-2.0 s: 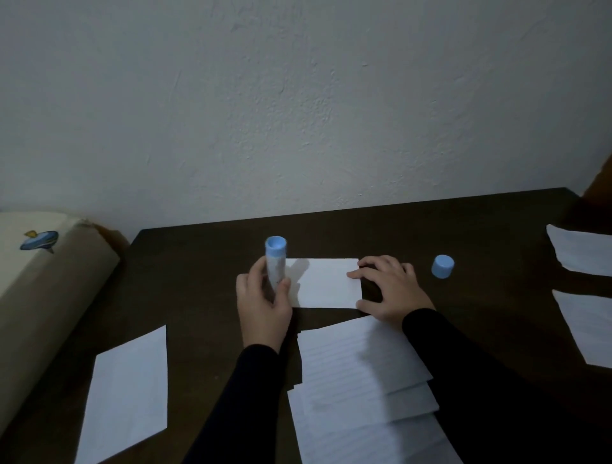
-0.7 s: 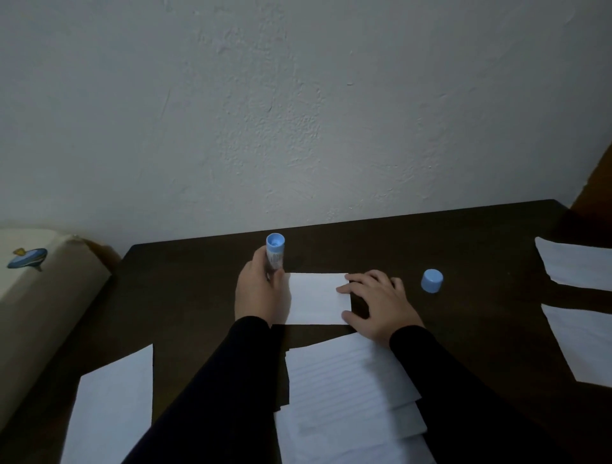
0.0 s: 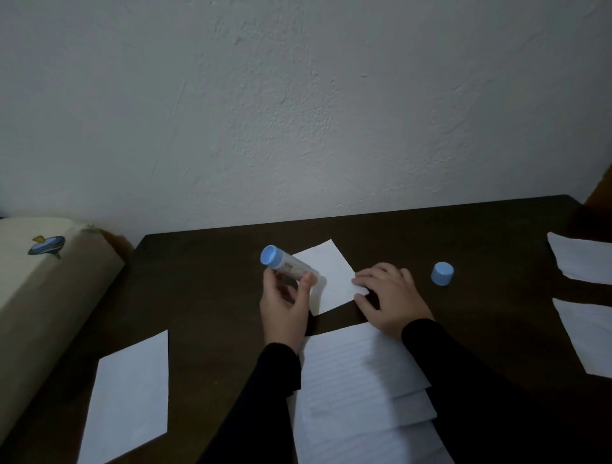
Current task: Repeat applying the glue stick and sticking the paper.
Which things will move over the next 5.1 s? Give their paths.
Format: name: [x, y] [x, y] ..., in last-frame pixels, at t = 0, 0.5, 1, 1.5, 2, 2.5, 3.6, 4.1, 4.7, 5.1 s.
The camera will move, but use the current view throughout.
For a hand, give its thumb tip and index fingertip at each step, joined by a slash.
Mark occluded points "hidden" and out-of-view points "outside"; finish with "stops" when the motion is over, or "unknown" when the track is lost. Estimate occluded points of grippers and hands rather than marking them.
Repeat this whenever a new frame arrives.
glue stick: [288, 265] [332, 277] [327, 281] [265, 270] [316, 231] [347, 234] [267, 269] [273, 270] stops
white paper piece: [327, 277] [326, 280] [329, 282] [332, 275] [335, 281] [347, 287] [337, 286] [342, 287] [389, 288] [390, 288]
lined white paper piece: [588, 337] [588, 337] [588, 337] [588, 337] [588, 337] [588, 337] [588, 337] [588, 337] [588, 337] [523, 320]
left hand: [311, 277]/[292, 261] [344, 296]/[332, 281] [332, 299]/[321, 270] [287, 273]/[264, 263] [335, 247]/[321, 231] [354, 248]/[346, 236] [274, 264]/[266, 265] [319, 301]/[314, 298] [378, 304]/[359, 283] [376, 307]/[355, 286]
right hand: [355, 289]/[349, 274] [353, 299]/[343, 279] [351, 301]/[342, 281] [353, 303]/[341, 287] [356, 281]/[355, 260] [356, 283]/[360, 259] [349, 289]/[350, 268] [353, 288]/[353, 272] [563, 327]/[556, 297] [513, 326]/[539, 300]

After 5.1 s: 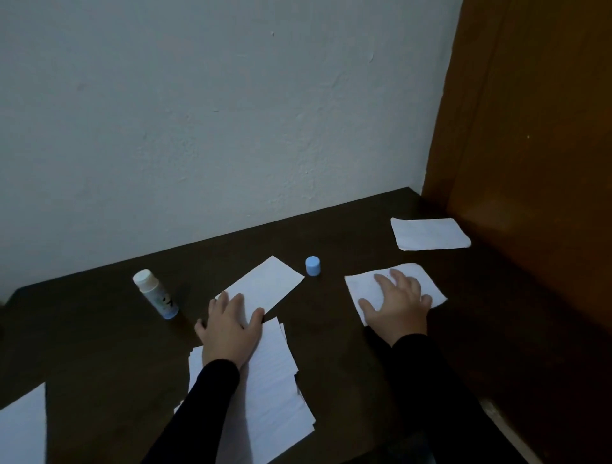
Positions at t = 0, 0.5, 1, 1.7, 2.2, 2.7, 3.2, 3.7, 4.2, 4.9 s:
white paper piece: [261, 287] [261, 289] [242, 293] [237, 310] [237, 310] hidden hidden hidden hidden hidden
lined white paper piece: [394, 290] [364, 287] [301, 269] [253, 282] [265, 287] [265, 292] [267, 293] [260, 295] stops
left hand: [260, 306]/[243, 292] [259, 306]/[242, 294] [241, 300]/[236, 295] [218, 289]/[220, 287] [232, 296]/[216, 290] [233, 298]/[215, 289] [246, 288]/[237, 267] [249, 302]/[229, 285] [245, 307]/[222, 287] [232, 317]/[219, 303]
right hand: [363, 295]/[380, 271] [356, 293]/[368, 276] [286, 278]/[290, 261] [265, 263]/[270, 239] [277, 262]/[275, 252] [277, 272]/[278, 259] [248, 281]/[239, 273] [250, 288]/[254, 265] [264, 293]/[277, 269] [254, 294]/[279, 267]

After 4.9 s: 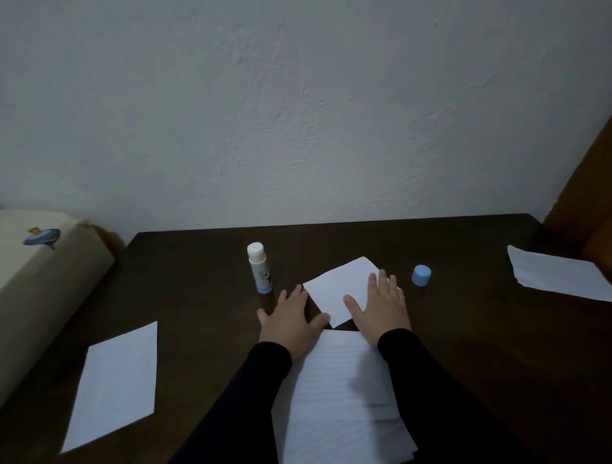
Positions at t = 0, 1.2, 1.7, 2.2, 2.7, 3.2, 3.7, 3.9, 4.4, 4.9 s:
glue stick: [260, 268] [236, 322] [238, 320] [207, 322] [84, 329] [76, 326] [157, 311] [217, 293] [284, 295] [287, 298]
lined white paper piece: [342, 289] [331, 327] [327, 350] [352, 346] [352, 346] [352, 346] hidden hidden hidden hidden
white paper piece: [117, 383] [117, 383] [117, 383] [117, 383] [141, 377] [161, 369] [235, 286] [289, 273] [326, 287] [332, 292]
left hand: [326, 309]/[312, 292] [257, 324]/[241, 313] [260, 324]/[242, 313] [225, 329]/[202, 310] [103, 333]/[74, 322] [94, 329]/[67, 321] [172, 314]/[147, 298] [231, 303]/[210, 287] [285, 298]/[283, 288] [287, 300]/[283, 293]
right hand: [346, 292]/[374, 270] [370, 324]/[374, 302] [333, 360]/[338, 331] [275, 344]/[280, 320] [139, 348]/[148, 325] [154, 345]/[149, 314] [244, 279]/[256, 248] [299, 272]/[328, 238] [347, 290]/[344, 272] [365, 294]/[358, 281]

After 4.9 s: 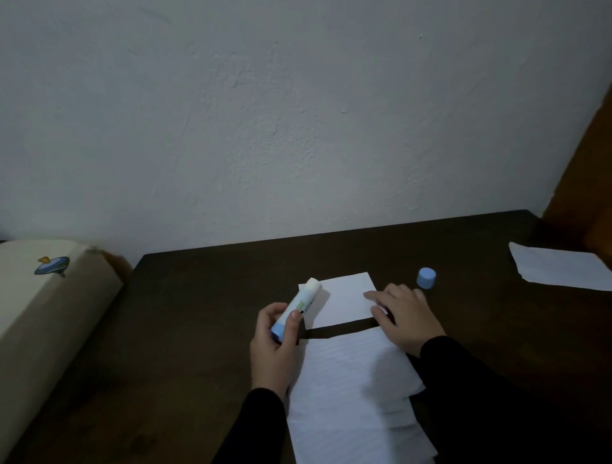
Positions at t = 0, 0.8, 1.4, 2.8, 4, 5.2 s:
glue stick: [296, 309] [356, 286] [352, 290] [369, 259] [283, 275] [338, 280]
white paper piece: [339, 300] [361, 305] [356, 301] [342, 296] [355, 284] [362, 287]
left hand: [297, 312]/[292, 305] [365, 285]/[356, 269] [367, 296]/[364, 276] [372, 271]/[367, 241] [293, 276]/[265, 267] [342, 294]/[334, 264]
right hand: [373, 300]/[364, 288] [373, 323]/[367, 288] [375, 319]/[368, 290] [368, 315]/[369, 295] [373, 303]/[372, 297] [375, 309]/[369, 286]

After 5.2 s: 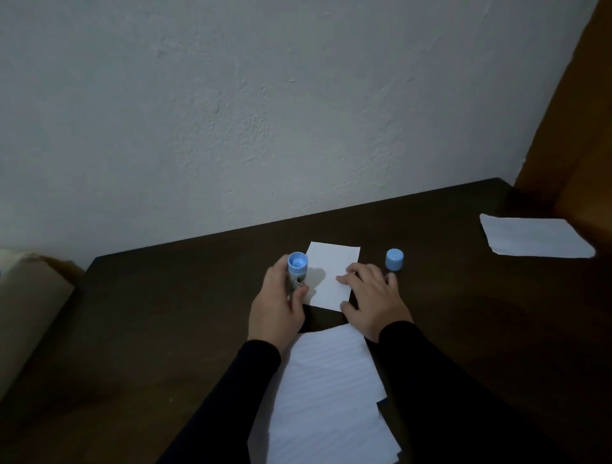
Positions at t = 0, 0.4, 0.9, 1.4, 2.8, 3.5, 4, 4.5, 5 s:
glue stick: [298, 271] [269, 243] [339, 241] [286, 232] [259, 264] stops
white paper piece: [326, 276] [321, 285] [306, 288] [323, 281] [350, 273] [351, 280] [350, 284] [362, 301] [362, 301]
lined white paper piece: [535, 236] [535, 236] [535, 236] [535, 236] [535, 236] [454, 247] [426, 247] [354, 235] [333, 280]
left hand: [303, 286]/[293, 254] [284, 251]/[253, 229] [345, 249]/[333, 221] [293, 234]/[254, 213] [352, 276]/[331, 265] [344, 282]/[316, 265] [344, 292]/[323, 279] [337, 264]/[341, 272] [305, 289]/[293, 270]
right hand: [342, 298]/[335, 273] [331, 301]/[332, 280] [341, 295]/[344, 272] [337, 294]/[345, 272] [440, 251]/[440, 235] [446, 262]/[475, 247] [442, 256]/[447, 254] [362, 269]/[368, 247] [367, 277]/[367, 257]

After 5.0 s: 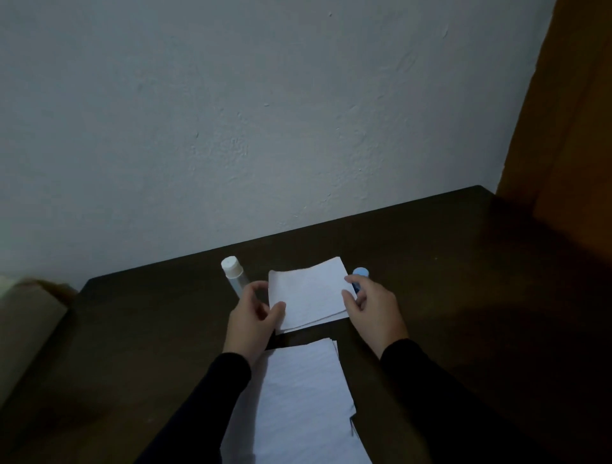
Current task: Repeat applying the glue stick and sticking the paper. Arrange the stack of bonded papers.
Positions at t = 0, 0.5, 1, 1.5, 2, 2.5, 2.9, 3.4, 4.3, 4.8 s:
lined white paper piece: [309, 294] [311, 299] [307, 294] [309, 295] [307, 299] [307, 299] [307, 300] [278, 317] [286, 430] [280, 436]
stack of lined papers: [295, 407] [295, 407] [295, 407] [295, 407] [295, 407] [295, 407] [295, 407] [295, 407] [293, 447] [294, 447]
left hand: [284, 303]/[272, 285] [288, 310]/[286, 309] [310, 290]/[305, 268] [309, 299]/[301, 277] [295, 311]/[280, 289] [299, 305]/[284, 283] [300, 307]/[285, 285] [263, 277]/[264, 282] [280, 415]/[261, 384] [272, 438]/[261, 420]
right hand: [345, 289]/[346, 269] [345, 295]/[343, 281] [310, 291]/[303, 272] [315, 297]/[313, 274] [325, 301]/[336, 276] [309, 302]/[323, 271] [322, 292]/[332, 263] [301, 292]/[303, 254] [315, 401]/[335, 348] [315, 404]/[335, 359]

